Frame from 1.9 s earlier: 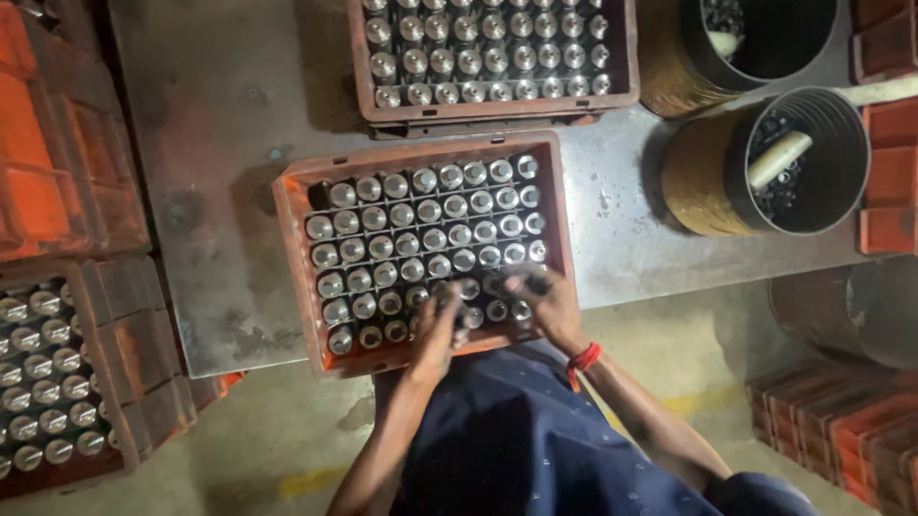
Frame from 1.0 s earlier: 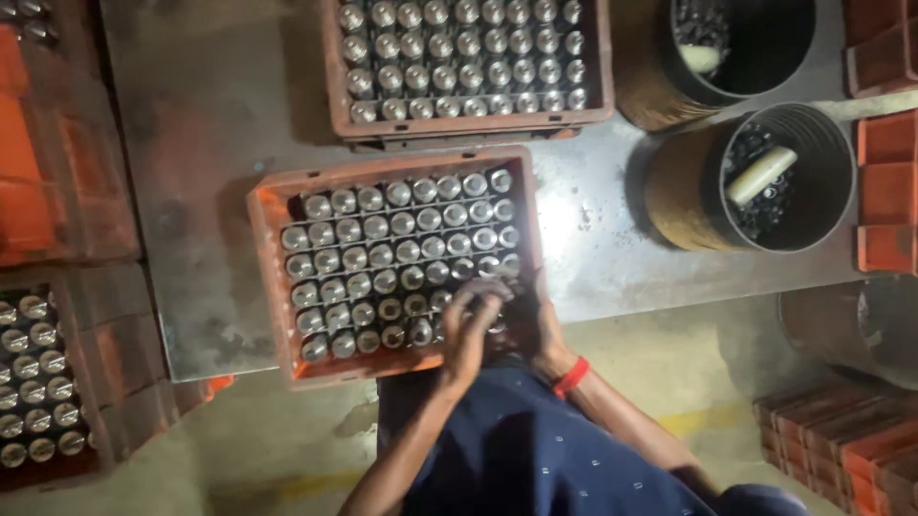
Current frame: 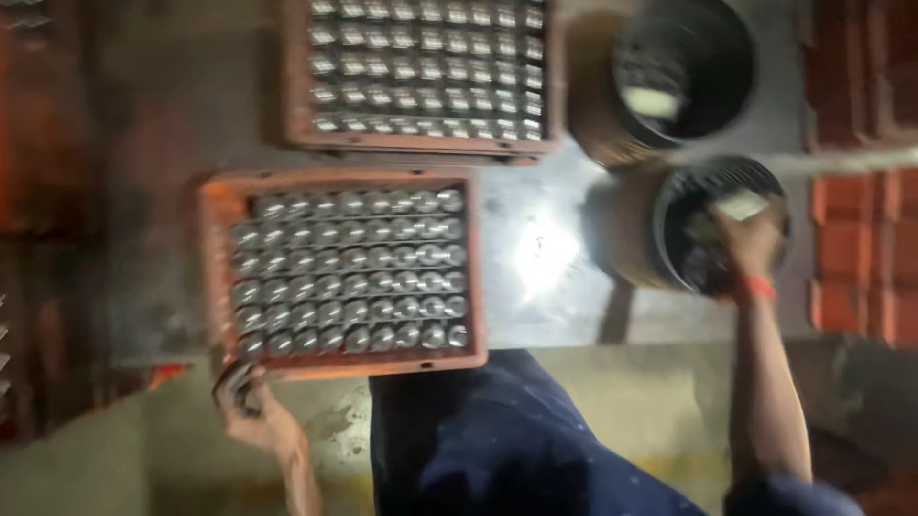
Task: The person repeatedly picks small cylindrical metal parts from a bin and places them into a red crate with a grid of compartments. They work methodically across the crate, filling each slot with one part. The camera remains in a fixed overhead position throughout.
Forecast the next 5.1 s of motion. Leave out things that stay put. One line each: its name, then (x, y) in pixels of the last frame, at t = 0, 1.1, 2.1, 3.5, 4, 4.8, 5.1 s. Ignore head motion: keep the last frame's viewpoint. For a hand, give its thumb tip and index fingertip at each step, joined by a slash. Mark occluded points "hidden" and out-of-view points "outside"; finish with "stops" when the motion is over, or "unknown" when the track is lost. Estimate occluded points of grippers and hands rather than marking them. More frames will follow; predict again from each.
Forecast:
red crate of metal cylinders: (346, 272) (359, 267) (361, 267) (363, 269) (369, 268) stops
cream plastic rod: (740, 206) (486, 339) (479, 270) (440, 193) (402, 189) (422, 229) (420, 243)
left hand: (259, 371)/(247, 369) (248, 237)/(248, 248) (248, 231)/(242, 250) (249, 236)/(245, 254) (257, 239)/(251, 256) (261, 237)/(257, 254) (259, 231)/(255, 254)
right hand: (711, 202)/(768, 181) (471, 352)/(485, 331) (469, 287)/(470, 260) (444, 203)/(446, 173) (397, 213)/(386, 175) (419, 238)/(424, 200) (417, 260)/(419, 229)

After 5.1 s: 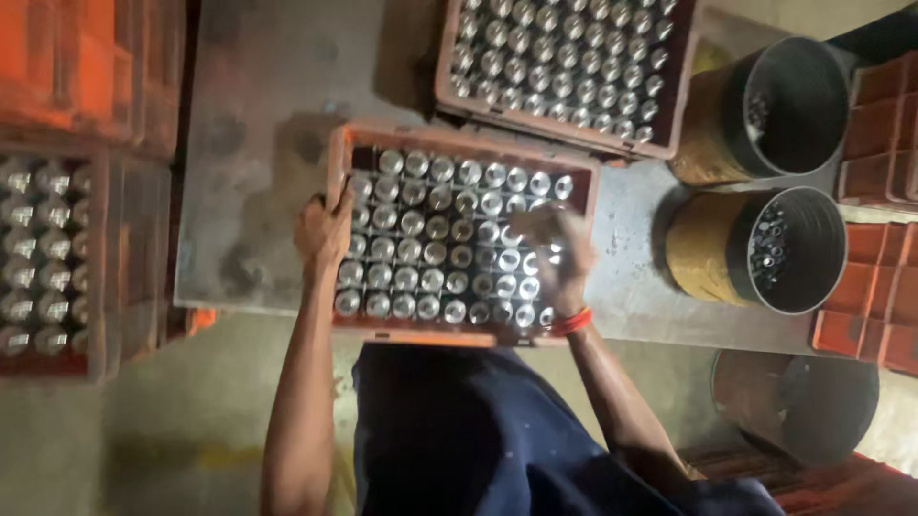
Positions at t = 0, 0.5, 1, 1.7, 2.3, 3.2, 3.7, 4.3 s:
cream plastic rod: (536, 224) (531, 245) (533, 258) (521, 290) (500, 313) (447, 302) (477, 255) (495, 199)
left hand: (354, 184)/(335, 207) (354, 195)/(336, 211) (353, 199)/(336, 209) (352, 201)/(338, 216) (357, 206)/(340, 217) (330, 276)/(315, 267) (324, 280)/(316, 271) (323, 281)/(318, 273)
right hand: (522, 239)/(539, 210) (518, 263)/(536, 236) (520, 269)/(537, 239) (516, 309)/(528, 278) (493, 334)/(503, 311) (443, 321)/(436, 298) (483, 272)/(489, 238) (483, 211)/(499, 179)

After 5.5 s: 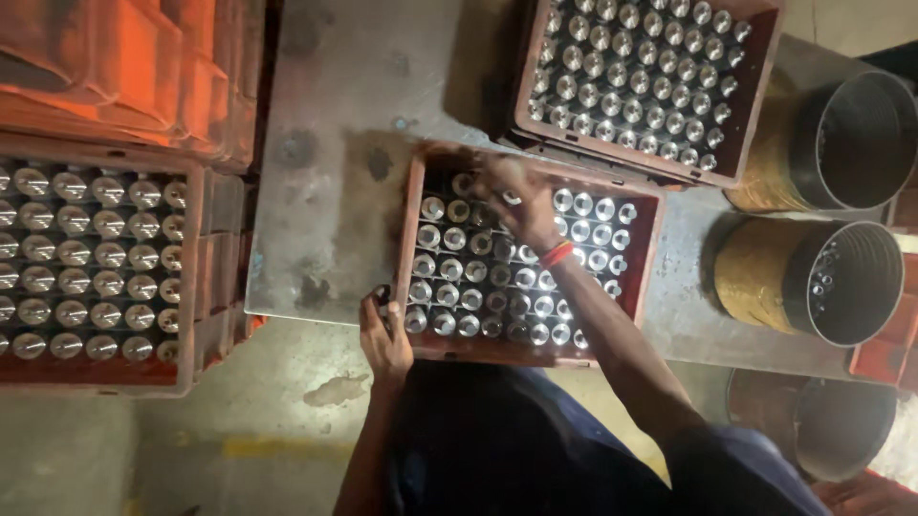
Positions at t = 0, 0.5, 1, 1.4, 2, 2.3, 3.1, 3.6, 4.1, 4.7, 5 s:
cream plastic rod: (495, 172) (474, 203) (465, 242) (503, 249) (466, 296) (494, 296) (463, 287) (443, 323) (454, 265) (466, 212) (473, 184)
left hand: (394, 301)/(382, 288) (397, 301)/(391, 288) (400, 298)/(389, 285) (401, 297)/(391, 283) (397, 296)/(389, 282) (399, 295)/(391, 282) (402, 295)/(394, 281) (390, 293)/(402, 284) stops
right hand: (486, 192)/(491, 160) (468, 222)/(470, 187) (461, 260)/(462, 234) (489, 265)/(497, 235) (470, 317)/(467, 290) (495, 321)/(496, 287) (455, 313)/(457, 287) (448, 346)/(441, 327) (454, 287)/(451, 257) (458, 227)/(466, 199) (461, 200)/(463, 175)

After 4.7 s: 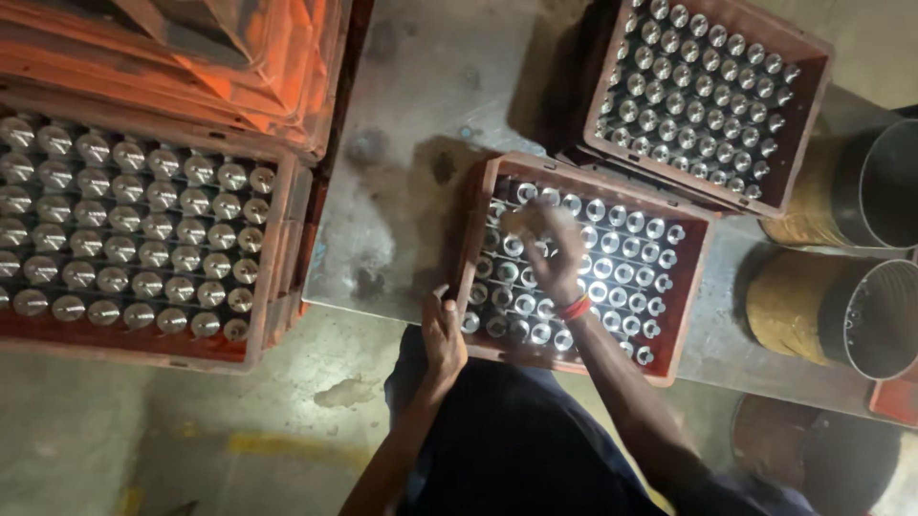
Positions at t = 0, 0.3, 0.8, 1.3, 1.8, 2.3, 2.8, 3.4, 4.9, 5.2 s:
cream plastic rod: (531, 219) (541, 193) (543, 232) (575, 329) (863, 300) (846, 312) stops
steel cylinder: hidden hidden hidden hidden hidden hidden hidden hidden (492, 233) (515, 214)
steel cylinder: hidden hidden hidden hidden hidden hidden hidden hidden (552, 251) (542, 218)
left hand: (450, 300)/(449, 286) (450, 298)/(448, 288) (442, 303)/(442, 290) (404, 245)/(386, 231) (490, 106)/(470, 113) (398, 239)/(392, 242) (453, 269)/(442, 255) (520, 192)/(511, 168) (502, 212)/(493, 197) (508, 239)/(517, 218)
right hand: (518, 233)/(532, 207) (524, 207)/(531, 183) (531, 246)/(545, 217) (571, 361)/(565, 330) (844, 286)/(867, 278) (745, 290)/(750, 277) (607, 233)/(618, 206) (549, 195)/(552, 180) (541, 247)/(549, 224) (547, 255)/(548, 229)

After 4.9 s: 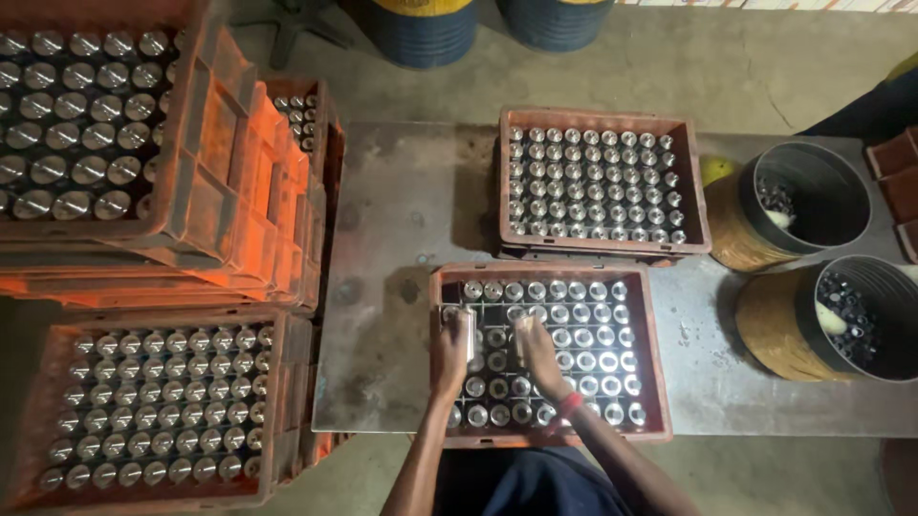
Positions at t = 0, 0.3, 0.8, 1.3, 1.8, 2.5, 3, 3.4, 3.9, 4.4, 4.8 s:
steel cylinder: (468, 334) (473, 312) stops
steel cylinder: (521, 335) (497, 310) stops
steel cylinder: hidden hidden (457, 343) (474, 336) stops
left hand: (466, 314)/(458, 304) (470, 334)/(472, 315) (475, 344)/(460, 334) (470, 363)/(477, 339) (480, 361)/(464, 354) (474, 392)/(473, 359) (477, 393)/(475, 382) (481, 395)/(463, 375) (481, 389)/(468, 383) (482, 411)/(475, 384) (471, 424)/(482, 399)
right hand: (508, 335)/(513, 313) (513, 340)/(505, 317) (522, 335)/(525, 320) (506, 369)/(500, 338) (503, 363)/(511, 353) (511, 357)/(501, 355) (522, 359)/(520, 356) (504, 382)/(516, 360) (503, 400)/(499, 388) (505, 420)/(513, 382) (497, 438)/(491, 409)

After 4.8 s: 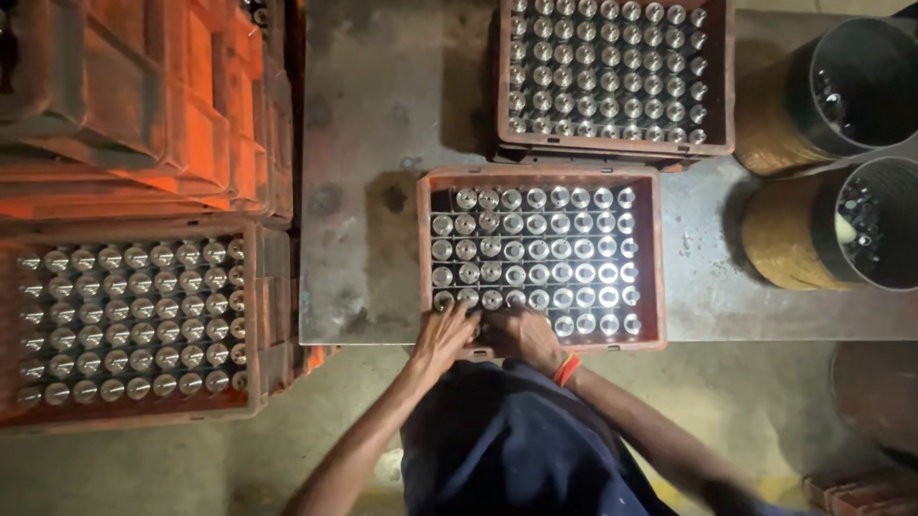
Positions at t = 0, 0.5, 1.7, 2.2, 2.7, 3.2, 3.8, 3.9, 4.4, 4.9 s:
steel cylinder: (493, 325) (529, 308) hidden hidden hidden hidden hidden hidden hidden hidden
steel cylinder: hidden hidden (492, 274) (447, 303) stops
steel cylinder: hidden hidden hidden (444, 273) (450, 269) (497, 261) hidden hidden hidden hidden
steel cylinder: hidden hidden hidden hidden (447, 224) (447, 224) (452, 221) (450, 221) (501, 226) (456, 246)
left hand: (463, 334)/(474, 310) (472, 314)/(467, 298) (451, 330)/(447, 325) (461, 348)/(445, 326) (456, 321)/(453, 311) (410, 315)/(407, 307) (455, 265)/(445, 245) (463, 273)/(453, 241) (463, 291)/(447, 275) (426, 326)/(413, 317)
right hand: (489, 347)/(483, 321) (529, 299)/(530, 299) (483, 268)/(477, 257) (461, 313)/(447, 296) (448, 277)/(441, 268) (490, 251)/(493, 249) (450, 231)/(442, 206) (436, 223)/(429, 210) (506, 187)/(489, 192) (464, 248)/(459, 234)

